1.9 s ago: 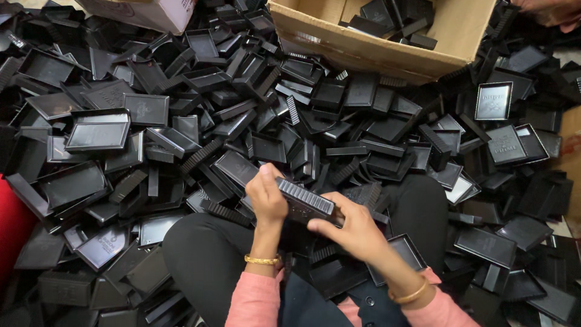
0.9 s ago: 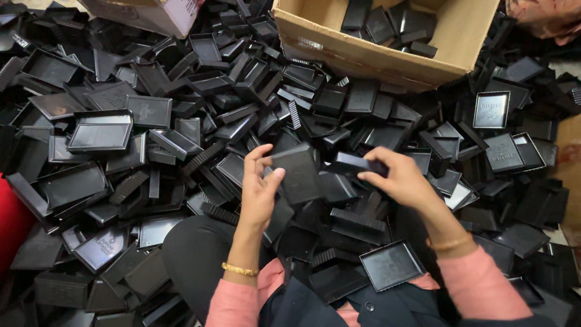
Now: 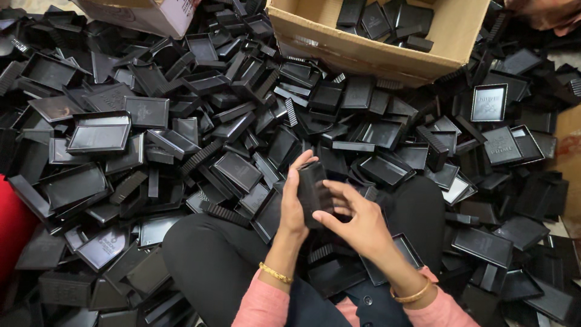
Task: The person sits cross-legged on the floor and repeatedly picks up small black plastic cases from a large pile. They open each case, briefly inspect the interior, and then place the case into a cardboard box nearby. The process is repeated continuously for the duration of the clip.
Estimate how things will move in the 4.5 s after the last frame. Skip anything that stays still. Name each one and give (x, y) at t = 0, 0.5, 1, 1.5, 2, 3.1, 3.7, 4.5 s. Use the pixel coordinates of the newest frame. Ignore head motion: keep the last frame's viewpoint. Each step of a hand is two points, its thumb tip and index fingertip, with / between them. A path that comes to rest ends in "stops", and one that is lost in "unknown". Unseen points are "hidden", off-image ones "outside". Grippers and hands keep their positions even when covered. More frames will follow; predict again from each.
black plastic case half: (353, 146) (353, 146) (353, 146) (357, 151) (329, 178) hidden hidden hidden
black plastic case half: hidden hidden hidden (269, 214) (269, 214) hidden (270, 190) (313, 210)
left hand: (290, 170)/(309, 154) (269, 165)/(287, 179) (300, 188)/(274, 178) (313, 171)/(314, 151) (297, 157)/(316, 150) (282, 205)/(276, 191) (264, 186)/(260, 159) (303, 178)/(311, 165)
right hand: (319, 215)/(326, 182) (317, 226)/(325, 204) (403, 100)/(401, 86) (364, 175)/(371, 160) (326, 215)/(337, 181) (373, 104)/(370, 98) (329, 180)/(328, 166) (344, 210)/(353, 184)

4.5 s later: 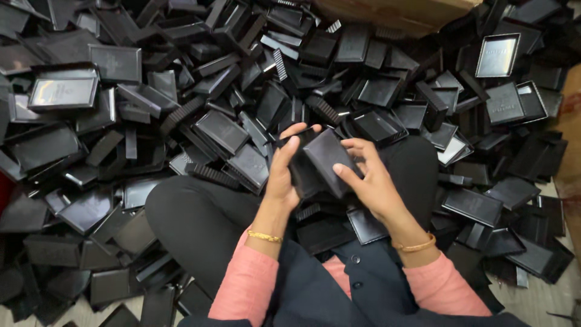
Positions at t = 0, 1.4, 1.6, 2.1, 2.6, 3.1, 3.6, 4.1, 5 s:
black ribbed case half: (347, 162) (347, 162) (347, 162) (347, 162) (353, 160) (334, 170) (318, 186) hidden hidden
black plastic case half: hidden hidden hidden (351, 130) (403, 176) (340, 168) (319, 185) hidden hidden
left hand: (293, 139)/(302, 126) (302, 155)/(290, 141) (299, 157)/(299, 148) (309, 149)/(313, 133) (359, 174)/(367, 140) (311, 137)/(339, 128) (286, 149)/(291, 164) (230, 131)/(202, 116) (275, 137)/(258, 113)
right hand: (336, 172)/(346, 146) outside (335, 118)/(332, 107) (362, 133)/(366, 119) (402, 201)/(419, 171) (335, 204)/(351, 167) (327, 211)/(338, 197) (307, 108)/(312, 92) outside

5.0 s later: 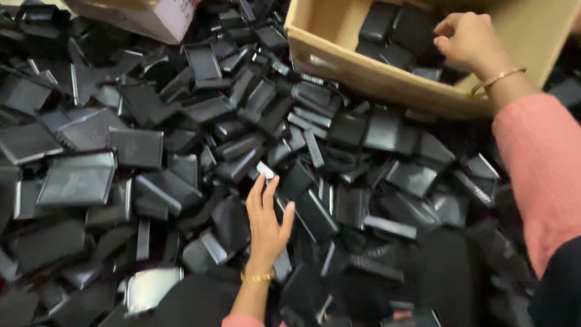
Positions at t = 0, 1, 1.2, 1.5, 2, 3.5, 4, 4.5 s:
black plastic case: hidden (364, 211) (360, 241) (375, 282) outside hidden hidden hidden
black plastic case half: hidden hidden hidden hidden hidden (271, 282) (290, 283) (318, 274)
black plastic case half: hidden hidden hidden hidden hidden hidden (375, 200) (345, 255)
left hand: (291, 203)/(274, 178) (341, 255)/(315, 195) (363, 288)/(331, 213) (369, 325)/(353, 245) outside/(390, 293) (235, 264)/(258, 226) (254, 256)/(285, 236) (290, 235)/(319, 224)
right hand: (426, 38)/(430, 29) (377, 223)/(375, 224) (375, 264)/(382, 248) (391, 317)/(397, 268) outside/(406, 301) outside/(510, 323) (391, 213)/(399, 193) (344, 289)/(356, 246)

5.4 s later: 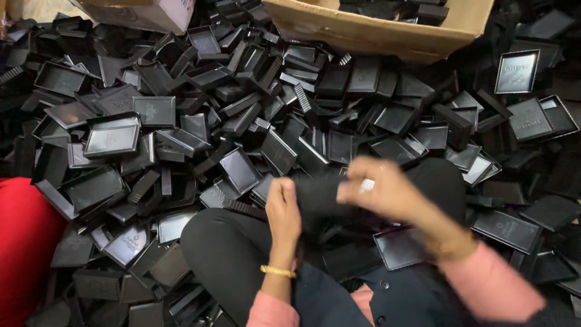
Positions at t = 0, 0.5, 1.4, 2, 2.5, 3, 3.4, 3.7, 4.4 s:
black plastic case half: hidden (286, 178) (314, 204) (323, 206) (316, 217) hidden hidden hidden hidden
black ribbed case half: hidden (314, 158) (335, 211) (330, 209) (317, 218) hidden hidden hidden hidden
black embossed case half: hidden hidden hidden hidden hidden hidden hidden (289, 198) (370, 39)
black plastic case half: hidden hidden hidden hidden hidden hidden (405, 162) (411, 180) (371, 37)
left hand: (288, 180)/(288, 186) (288, 176)/(275, 150) (288, 189)/(307, 170) (301, 196)/(316, 173) (301, 196)/(292, 206) (250, 167)/(228, 153) (293, 195)/(278, 184) (275, 196)/(268, 174) (238, 162)/(220, 148)
right hand: (341, 189)/(350, 182) (326, 176)/(324, 147) (332, 237)/(338, 191) (338, 231)/(336, 195) (330, 227)/(331, 212) (315, 162)/(320, 140) (413, 177)/(409, 154) (407, 207)/(409, 176) (400, 95)/(386, 78)

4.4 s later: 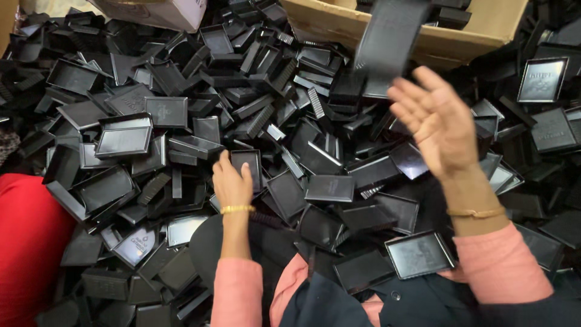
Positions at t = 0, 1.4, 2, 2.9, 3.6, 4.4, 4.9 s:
black plastic case: hidden hidden hidden (330, 215) (326, 204) (320, 144) hidden
left hand: (247, 163)/(229, 148) (265, 194)/(288, 205) (264, 208)/(249, 210) (301, 203)/(310, 190) (290, 183)/(315, 168) (282, 179)/(291, 183) (294, 196)/(292, 183)
right hand: (419, 102)/(404, 84) (327, 243)/(337, 225) (279, 210)/(271, 175) (326, 242)/(335, 194) (336, 229)/(337, 192) (347, 148)/(359, 140) (351, 159)/(356, 139)

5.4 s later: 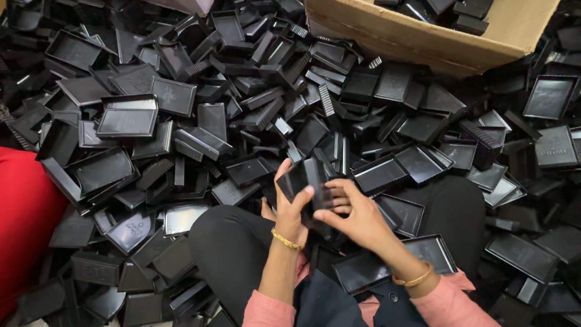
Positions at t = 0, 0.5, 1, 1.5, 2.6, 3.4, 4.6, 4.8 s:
black plastic case half: (295, 184) (305, 202) (307, 200) hidden hidden hidden hidden hidden
black ribbed case half: (316, 186) (310, 202) (309, 200) hidden hidden hidden hidden hidden
black plastic case half: (250, 172) (250, 172) (250, 172) (266, 177) (312, 196) (394, 51) hidden hidden
black plastic case half: hidden hidden hidden (320, 170) (318, 194) (395, 52) hidden hidden
black ribbed case half: hidden hidden hidden hidden hidden hidden (288, 212) (314, 224)
black plastic case half: hidden hidden hidden hidden hidden hidden (336, 169) (334, 202)
left hand: (306, 188)/(291, 162) (277, 175)/(302, 167) (268, 173)/(279, 180) (262, 194)/(251, 177) (277, 171)/(307, 162) (298, 123)/(294, 121) (280, 205)/(282, 178) (295, 189)/(311, 179)
right hand: (319, 217)/(328, 186) (324, 233)/(319, 199) (327, 213)/(335, 197) (321, 172)/(326, 156) (323, 231)/(327, 193) (429, 82)/(422, 70) (347, 174)/(357, 141) (358, 199)/(351, 181)

